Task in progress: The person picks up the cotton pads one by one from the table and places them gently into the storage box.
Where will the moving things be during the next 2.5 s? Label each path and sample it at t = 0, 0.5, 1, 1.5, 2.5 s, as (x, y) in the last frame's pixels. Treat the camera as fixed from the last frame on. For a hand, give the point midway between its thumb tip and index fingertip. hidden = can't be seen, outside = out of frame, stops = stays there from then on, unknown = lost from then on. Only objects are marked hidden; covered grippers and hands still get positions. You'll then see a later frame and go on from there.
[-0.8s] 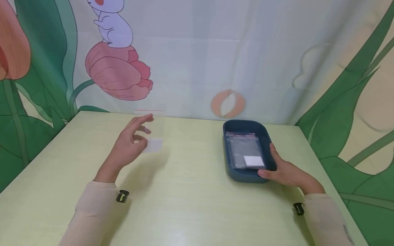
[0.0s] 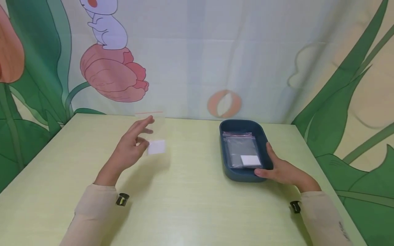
clear zip bag with white cotton pad: (153, 135) (179, 144) (206, 143) (230, 142) hidden
left hand: (154, 129) (178, 134) (201, 131) (225, 130) unknown

